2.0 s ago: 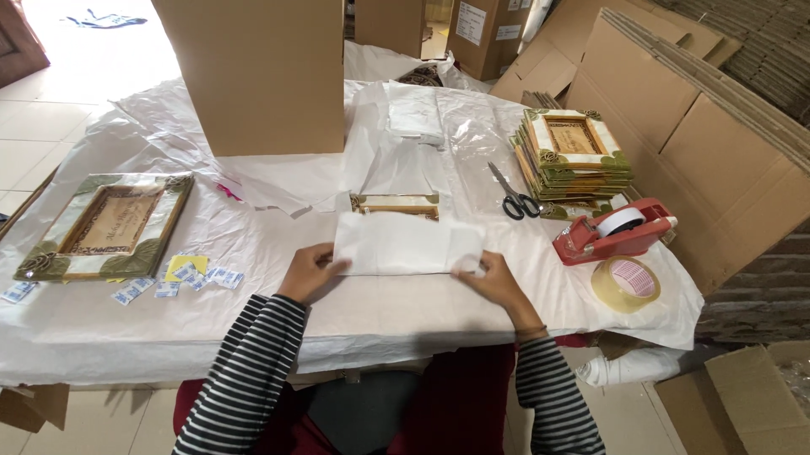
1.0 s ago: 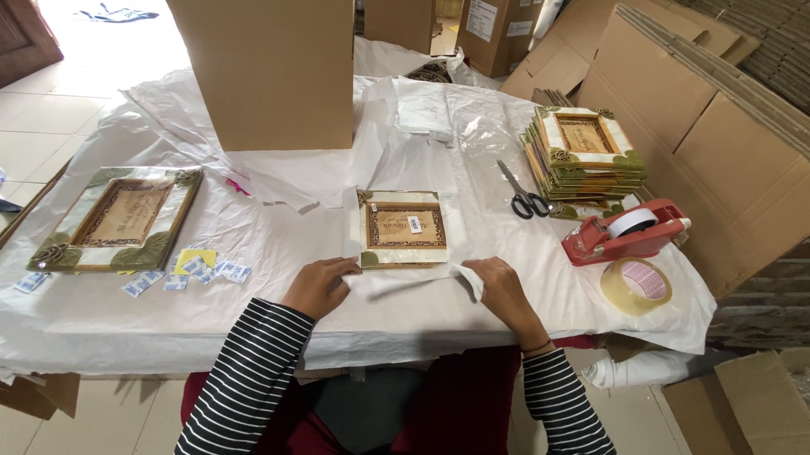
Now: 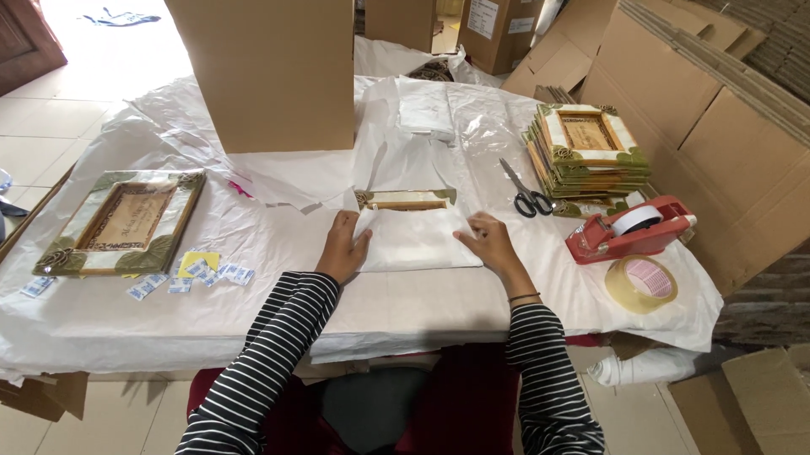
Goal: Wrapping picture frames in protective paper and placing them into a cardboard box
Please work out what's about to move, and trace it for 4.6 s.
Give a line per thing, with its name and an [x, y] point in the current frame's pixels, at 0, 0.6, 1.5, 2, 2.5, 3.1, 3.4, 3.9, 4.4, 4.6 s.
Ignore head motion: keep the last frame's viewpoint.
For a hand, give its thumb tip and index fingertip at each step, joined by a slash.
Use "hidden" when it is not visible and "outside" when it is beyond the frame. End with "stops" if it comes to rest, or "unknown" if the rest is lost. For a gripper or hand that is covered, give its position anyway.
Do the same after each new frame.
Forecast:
left hand: [368, 230]/[364, 222] [364, 229]/[360, 214] [361, 227]/[356, 210] [360, 223]/[355, 206] [361, 223]/[357, 208] [360, 224]/[360, 208] [361, 227]/[360, 206] [369, 226]/[363, 201] [366, 215]/[361, 197] [367, 212]/[355, 203]
right hand: [456, 235]/[465, 232] [459, 233]/[461, 231] [461, 223]/[457, 221] [459, 224]/[465, 217] [465, 220]/[474, 214] [469, 223]/[465, 220] stops

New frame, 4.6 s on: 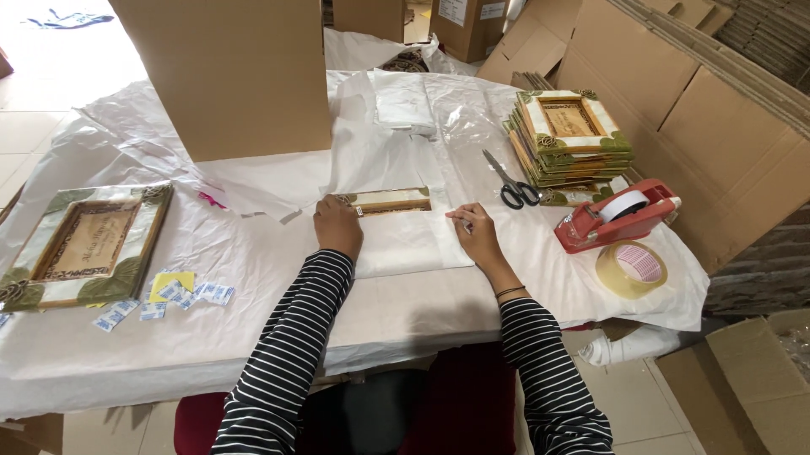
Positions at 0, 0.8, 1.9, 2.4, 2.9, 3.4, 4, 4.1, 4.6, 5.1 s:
left hand: [349, 216]/[336, 207] [357, 217]/[349, 200] [343, 227]/[343, 206] [339, 227]/[341, 207] [338, 227]/[338, 206] [337, 225]/[327, 227] [331, 218]/[330, 224] [332, 219]/[330, 224] [337, 219]/[333, 199] [337, 223]/[329, 194]
right hand: [454, 221]/[446, 217] [455, 221]/[446, 217] [452, 219]/[446, 214] [453, 213]/[453, 204] [452, 212]/[449, 209] [454, 217]/[445, 218] [456, 216]/[445, 215] [456, 216]/[445, 215] [449, 212]/[441, 204] [443, 217]/[442, 187]

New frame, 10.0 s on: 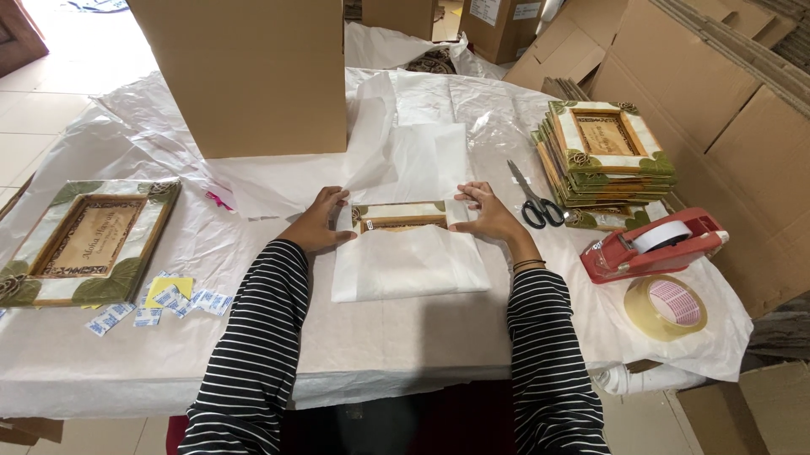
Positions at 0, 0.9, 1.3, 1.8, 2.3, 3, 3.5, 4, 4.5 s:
right hand: [450, 232]/[458, 189] [392, 221]/[389, 194] [353, 192]/[359, 173] [348, 197]/[355, 182] [353, 198]/[348, 190] [339, 193]/[336, 180] [340, 191]/[338, 166] [338, 181]/[336, 158] [334, 172]/[337, 145]

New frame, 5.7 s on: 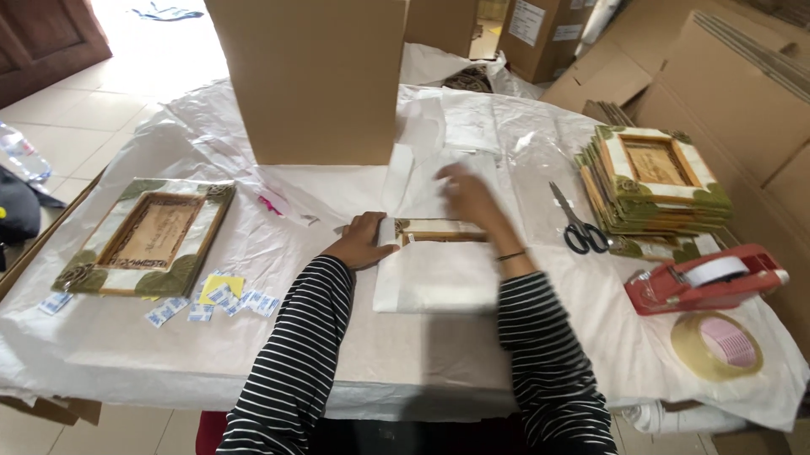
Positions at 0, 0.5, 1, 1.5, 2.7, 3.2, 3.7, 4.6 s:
right hand: [448, 193]/[437, 183] [501, 222]/[492, 216] [497, 225]/[486, 220] [503, 221]/[510, 212] [507, 259]/[505, 218] [503, 261]/[502, 218] [501, 261]/[501, 216] [499, 257]/[492, 213]

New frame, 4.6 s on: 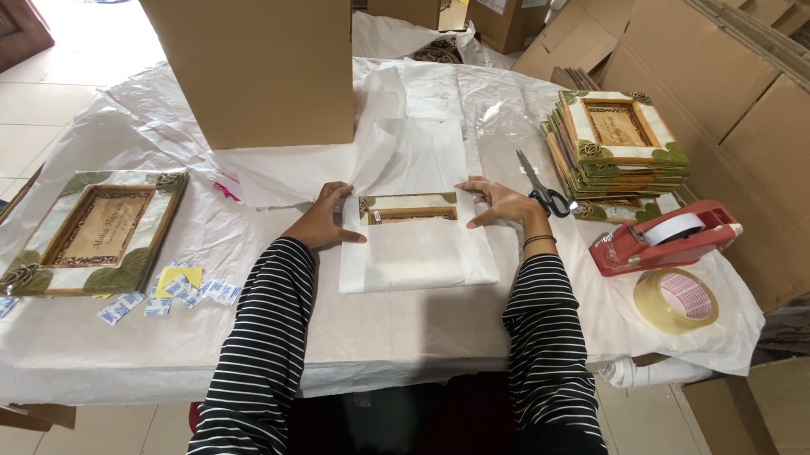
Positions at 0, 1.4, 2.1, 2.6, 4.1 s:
left hand: [364, 244]/[351, 190] [365, 245]/[353, 190] [366, 243]/[343, 175] [364, 241]/[364, 208] [368, 262]/[359, 236]
right hand: [469, 233]/[460, 189] [465, 194]/[460, 174] [464, 192]/[476, 177] [483, 216]/[475, 212] [475, 225]/[476, 223]

